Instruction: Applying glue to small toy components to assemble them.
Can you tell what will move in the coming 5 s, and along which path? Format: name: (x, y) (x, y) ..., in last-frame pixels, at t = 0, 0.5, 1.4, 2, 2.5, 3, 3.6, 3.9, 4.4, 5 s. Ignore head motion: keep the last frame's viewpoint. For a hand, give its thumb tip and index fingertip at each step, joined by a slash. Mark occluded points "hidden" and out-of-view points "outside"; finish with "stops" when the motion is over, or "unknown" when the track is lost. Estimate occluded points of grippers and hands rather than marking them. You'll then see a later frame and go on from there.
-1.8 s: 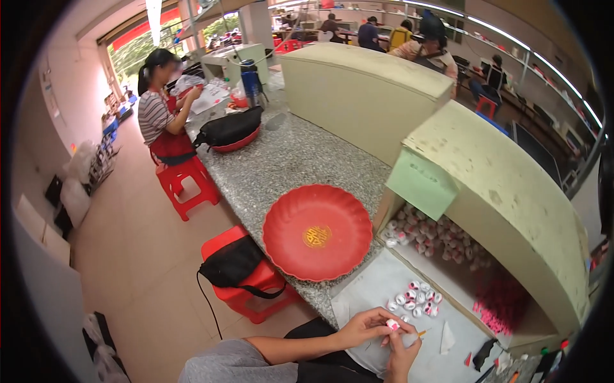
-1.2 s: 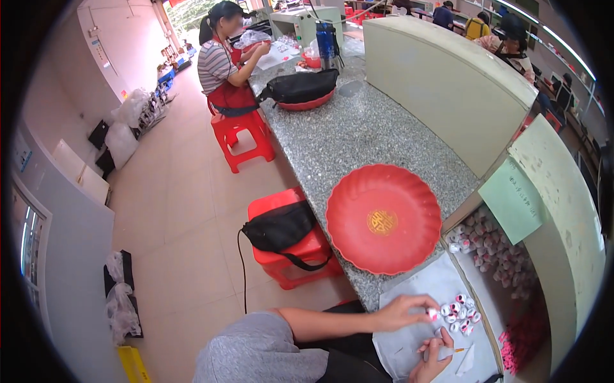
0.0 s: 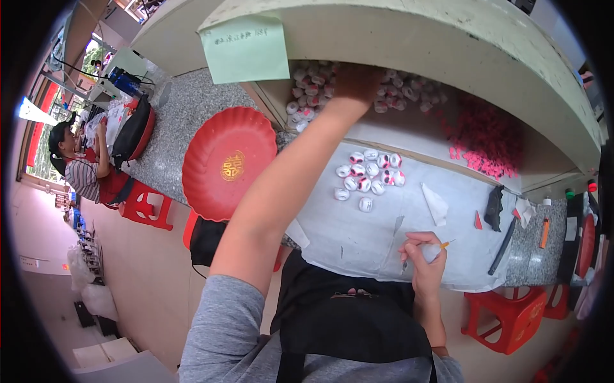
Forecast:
translucent glue bottle with orange nozzle: (432, 252) (433, 254) (420, 227) (456, 248) (492, 257) (472, 250) (417, 244) (415, 248) (395, 223) (352, 266)
black cloth scrap: (494, 208) (494, 208) (494, 208) (494, 208) (498, 216) (474, 229) (349, 243) (365, 244) (351, 233) (349, 220)
left hand: (373, 71)/(378, 54) (372, 70)/(380, 58) (330, 199)/(330, 183) (399, 126)/(405, 121) (495, 210)/(493, 206) (473, 227)/(466, 216) (365, 247)/(362, 205) (376, 247)/(371, 234) (353, 233)/(357, 230) (330, 230)/(346, 223)
right hand: (408, 245)/(409, 237) (411, 248)/(413, 237) (418, 237)/(419, 212) (455, 252)/(460, 232) (493, 256)/(501, 244) (469, 241)/(474, 231) (395, 235)/(400, 228) (392, 239)/(394, 233) (378, 223)/(385, 216) (352, 245)/(346, 247)

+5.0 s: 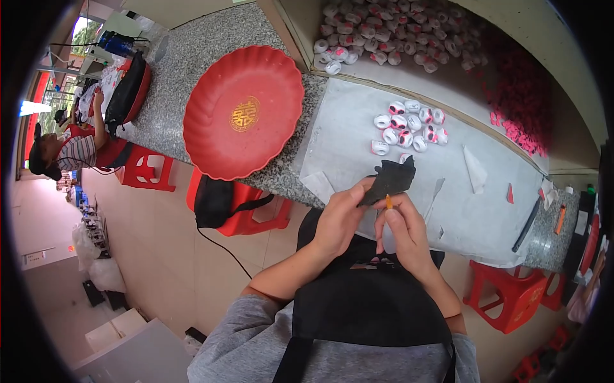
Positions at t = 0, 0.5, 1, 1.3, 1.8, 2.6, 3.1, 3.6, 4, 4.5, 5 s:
translucent glue bottle with orange nozzle: (389, 233) (385, 237) (375, 239) (374, 240) (400, 230) (483, 256) (468, 234) (442, 219) (443, 233) (469, 224) (469, 227)
black cloth scrap: (390, 180) (383, 183) (370, 185) (365, 185) (373, 168) (540, 172) (531, 182) stops
left hand: (366, 191)/(384, 182) (368, 196)/(377, 193) (355, 195)/(364, 192) (355, 196)/(364, 191) (354, 178)/(364, 162) (538, 171)/(539, 169) (455, 203)/(461, 190) (428, 229)/(438, 193) (440, 241)/(447, 216) (437, 200)/(447, 175) (458, 204)/(469, 186)
right hand: (390, 209)/(381, 211) (383, 210)/(372, 212) (370, 210)/(360, 214) (368, 212)/(362, 215) (399, 220)/(395, 224) (501, 238)/(486, 243) (485, 210)/(470, 215) (453, 203)/(445, 197) (463, 213)/(455, 204) (490, 208)/(479, 205) (485, 209)/(473, 208)

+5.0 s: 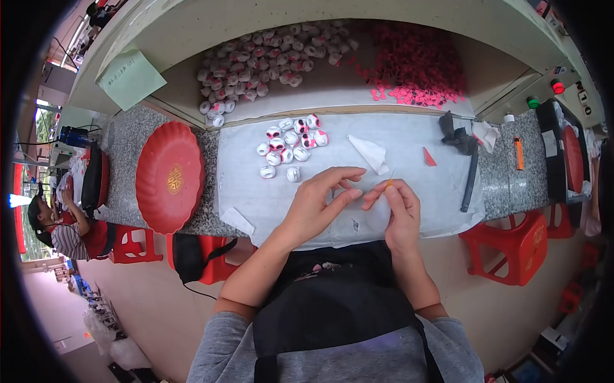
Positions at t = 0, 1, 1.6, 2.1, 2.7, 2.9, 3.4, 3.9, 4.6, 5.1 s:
translucent glue bottle with orange nozzle: (381, 211) (379, 200) (339, 176) (315, 214) (308, 219) (307, 222) stops
white toy cat head with pink bow: hidden (295, 138) (269, 188) (264, 191) (268, 193) (266, 194) (267, 194) (266, 194) (271, 195) (274, 197)
left hand: (355, 194)/(361, 172) (297, 148)/(296, 126) (274, 201)/(266, 176) (271, 205)/(260, 179) (274, 206)/(264, 182) (272, 207)/(262, 183) (273, 207)/(263, 183) (272, 206)/(262, 183) (276, 208)/(267, 182) (283, 210)/(271, 184)
right hand: (392, 186)/(379, 190) (378, 214)/(379, 186) (338, 185)/(352, 153) (301, 226)/(330, 202) (295, 233)/(325, 208) (293, 236)/(322, 212) (293, 239)/(323, 215) (295, 238)/(323, 215) (298, 236)/(318, 214) (293, 238)/(321, 217)

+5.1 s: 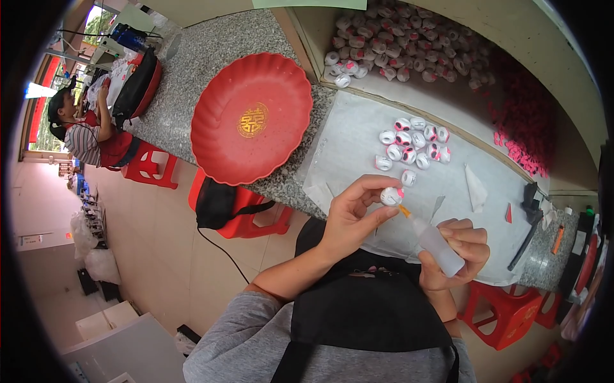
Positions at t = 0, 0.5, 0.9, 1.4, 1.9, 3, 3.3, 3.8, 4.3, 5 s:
translucent glue bottle with orange nozzle: (437, 247) (435, 247) (436, 246) (441, 247) (432, 246) (440, 245) (475, 228) (489, 195) (496, 170) (451, 206)
white toy cat head with pink bow: (391, 196) (392, 194) (390, 195) (390, 194) (389, 194) (390, 194) (375, 184) (356, 177) (391, 181) (404, 197)
tiny pink toy sunglasses: hidden hidden hidden hidden hidden hidden hidden hidden (469, 155) (423, 199)
left hand: (394, 214)/(394, 182) (390, 210)/(395, 182) (390, 210)/(393, 183) (389, 210)/(393, 180) (387, 210)/(392, 183) (389, 211)/(392, 181) (378, 201)/(376, 171) (356, 190)/(348, 162) (390, 195)/(391, 167) (403, 213)/(410, 185)
right hand: (415, 254)/(452, 244) (415, 254)/(449, 243) (418, 252)/(451, 241) (418, 252)/(457, 241) (408, 251)/(446, 242) (417, 247)/(454, 240) (459, 233)/(488, 224) (483, 100)/(481, 87) (477, 160)/(476, 157) (427, 197)/(431, 199)

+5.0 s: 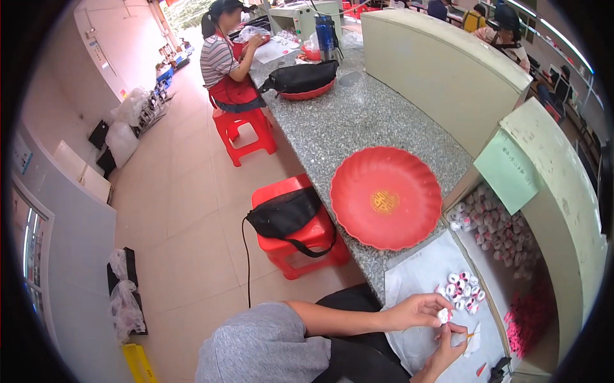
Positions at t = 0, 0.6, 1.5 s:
white toy cat head with pink bow: (444, 315) (439, 304) (439, 316)
left hand: (438, 324)/(451, 310) (431, 313)/(444, 299) (431, 320)/(443, 310)
right hand: (447, 325)/(449, 328) (441, 324)/(446, 323) (433, 326)/(450, 315)

